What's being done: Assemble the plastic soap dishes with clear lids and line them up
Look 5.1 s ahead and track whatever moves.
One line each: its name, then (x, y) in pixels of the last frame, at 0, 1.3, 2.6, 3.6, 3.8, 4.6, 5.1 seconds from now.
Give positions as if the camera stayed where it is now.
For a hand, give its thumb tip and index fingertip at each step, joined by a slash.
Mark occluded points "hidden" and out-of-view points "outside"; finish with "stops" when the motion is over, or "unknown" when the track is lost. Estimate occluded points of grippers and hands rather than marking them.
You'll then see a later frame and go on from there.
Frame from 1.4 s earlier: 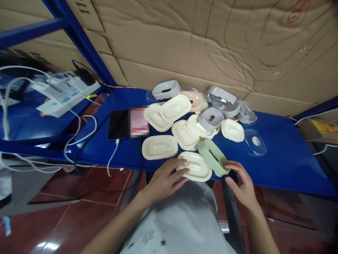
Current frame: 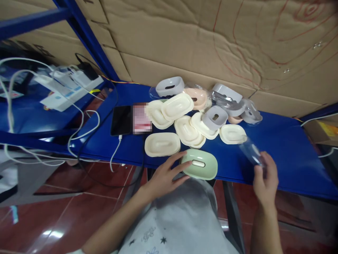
green slotted soap dish: (199, 164) (224, 170) (267, 139) stops
clear plastic lid: (252, 153) (226, 166) (269, 136) stops
cream soap dish base: (163, 145) (163, 145) (195, 162) (195, 161) (194, 161) hidden hidden
grey slotted soap dish: (215, 117) (215, 117) (218, 142) (195, 159) (194, 160) (195, 161) (194, 163)
left hand: (187, 175)/(192, 163) (179, 171)/(185, 162) (184, 173)/(188, 163) (183, 171)/(187, 165) (183, 171)/(187, 165) (183, 172)/(184, 168) (183, 173)/(184, 168)
right hand: (255, 166)/(260, 152) (230, 183)/(233, 170) (225, 156)/(220, 145) (197, 175)/(187, 167) (200, 174)/(191, 164) (235, 123)/(235, 113) (188, 93)/(197, 84)

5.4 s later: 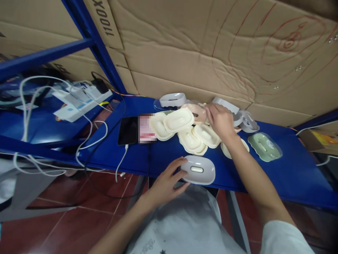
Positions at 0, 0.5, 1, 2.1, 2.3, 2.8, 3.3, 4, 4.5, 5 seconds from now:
grey slotted soap dish: (198, 170) (198, 169) (198, 169) (197, 171) (196, 170) (198, 171) (305, 162) (290, 157) stops
clear plastic lid: (200, 112) (205, 122) (214, 159) (198, 168) (197, 167) (199, 168) (309, 160) (292, 154) stops
cream soap dish base: (178, 119) (178, 119) (178, 119) (178, 119) (178, 119) (178, 119) (171, 146) (178, 144) (195, 157) (196, 169)
left hand: (187, 182)/(188, 177) (187, 181)/(189, 175) (187, 181)/(188, 163) (188, 182)/(188, 158) (188, 182)/(188, 158) (189, 183)/(190, 160) (174, 158)/(173, 143) (178, 148)/(177, 139) (193, 160)/(198, 151) (189, 186)/(192, 175)
right hand: (207, 109)/(204, 108) (200, 129)/(204, 113) (212, 171)/(210, 149) (198, 185)/(194, 167) (197, 185)/(194, 167) (197, 185)/(194, 169) (282, 164)/(321, 159) (283, 160)/(305, 153) (202, 167)/(191, 161) (200, 185)/(196, 175)

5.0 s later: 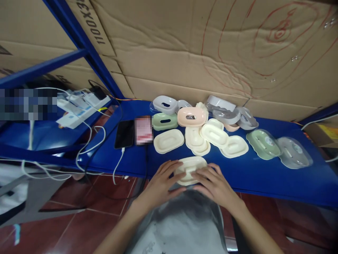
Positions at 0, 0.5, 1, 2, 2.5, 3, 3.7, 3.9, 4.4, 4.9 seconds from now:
cream soap dish base: (190, 170) (188, 167) (181, 168) hidden hidden hidden hidden hidden hidden hidden
pink slotted soap dish: (191, 117) (191, 116) (200, 166) (189, 168) (189, 169) (187, 169) stops
clear plastic lid: hidden hidden hidden (198, 111) (202, 110) (196, 156) (185, 166) stops
left hand: (185, 188)/(187, 176) (176, 178)/(182, 174) (178, 179)/(179, 160) (179, 177)/(183, 171) (178, 179)/(182, 172) (180, 180)/(180, 162) (179, 179)/(176, 155) (178, 179)/(179, 158) stops
right hand: (196, 186)/(191, 176) (199, 125)/(196, 122) (213, 184)/(208, 178) (187, 120)/(193, 114) (199, 107)/(199, 104) (214, 160)/(202, 152) (194, 185)/(181, 178) (191, 184)/(180, 176) (189, 184)/(185, 170) (190, 184)/(186, 171)

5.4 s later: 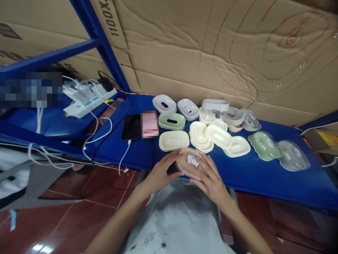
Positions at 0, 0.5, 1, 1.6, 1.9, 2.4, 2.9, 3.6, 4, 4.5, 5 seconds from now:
pink slotted soap dish: (192, 164) (201, 171) (285, 182) (300, 171) stops
clear plastic lid: (193, 162) (202, 169) (289, 179) (302, 169) stops
cream soap dish base: (174, 141) (174, 141) (174, 141) (175, 141) (184, 155) (185, 159) (186, 163) (189, 163) (190, 163) hidden hidden
green slotted soap dish: (172, 121) (172, 121) (172, 121) (172, 121) (172, 121) (172, 121) (183, 138) (189, 161) stops
left hand: (183, 172)/(184, 154) (184, 175)/(189, 160) (184, 171)/(189, 164) (178, 161)/(183, 151) (182, 170)/(190, 166) (184, 172)/(192, 170) (181, 174)/(185, 171) (181, 173)/(184, 158) (182, 173)/(185, 165) stops
right hand: (193, 179)/(191, 166) (203, 186)/(202, 173) (275, 184)/(294, 180) (289, 171)/(306, 165) (243, 164)/(242, 156) (184, 131)/(181, 123) (193, 150)/(191, 143) (198, 178)/(192, 171) (198, 178)/(193, 172) (218, 141)/(221, 127) (218, 115)/(216, 109)

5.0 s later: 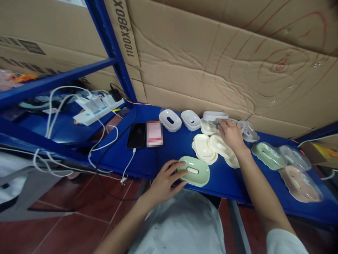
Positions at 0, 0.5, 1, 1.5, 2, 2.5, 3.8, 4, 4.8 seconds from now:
green slotted soap dish: (193, 171) (193, 171) (193, 171) (193, 171) (192, 171) (193, 171) (272, 177) stops
clear plastic lid: (218, 126) (217, 125) (220, 125) (194, 165) (193, 168) (193, 168) (273, 174) stops
cream soap dish base: (204, 147) (204, 147) (204, 147) (204, 147) (204, 147) (204, 147) (204, 147) (201, 147) (189, 173)
left hand: (184, 181)/(189, 174) (185, 181)/(189, 174) (185, 181)/(189, 174) (184, 181)/(183, 159) (184, 181)/(183, 162) (184, 181)/(183, 161) (183, 177)/(188, 171) (181, 176)/(186, 166) (183, 184)/(185, 185)
right hand: (219, 126)/(217, 120) (215, 128)/(218, 121) (221, 126)/(220, 121) (204, 183)/(203, 170) (199, 186)/(196, 172) (198, 186)/(196, 172) (205, 167)/(205, 154) (200, 161)/(197, 155) (217, 123)/(215, 122)

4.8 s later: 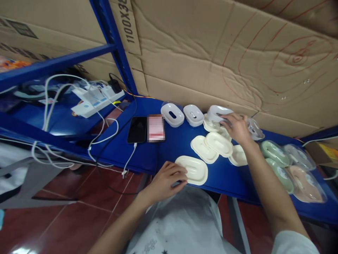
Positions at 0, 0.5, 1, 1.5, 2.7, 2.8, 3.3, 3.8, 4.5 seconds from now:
grey slotted soap dish: (220, 114) (198, 168) (196, 170) (195, 169) (196, 170) (197, 170) (273, 159) (303, 166) (300, 165)
clear plastic lid: hidden (216, 122) (216, 122) (218, 122) (195, 166) (196, 166) (276, 157) (305, 163) (303, 162)
cream soap dish base: (204, 150) (204, 150) (204, 150) (204, 150) (204, 150) (204, 150) (204, 150) (204, 150) (185, 152)
left hand: (185, 181)/(187, 182) (184, 179)/(192, 165) (185, 181)/(190, 173) (185, 180)/(190, 173) (186, 179)/(187, 157) (186, 179)/(187, 158) (193, 179)/(199, 158) (203, 169)/(208, 157) (185, 162)/(187, 160)
right hand: (222, 120)/(220, 118) (199, 184)/(193, 174) (216, 153)/(208, 145) (215, 124)/(215, 116) (198, 183)/(196, 170) (198, 183)/(197, 170) (264, 174)/(285, 165) (278, 169)/(297, 161) (208, 145)/(204, 139)

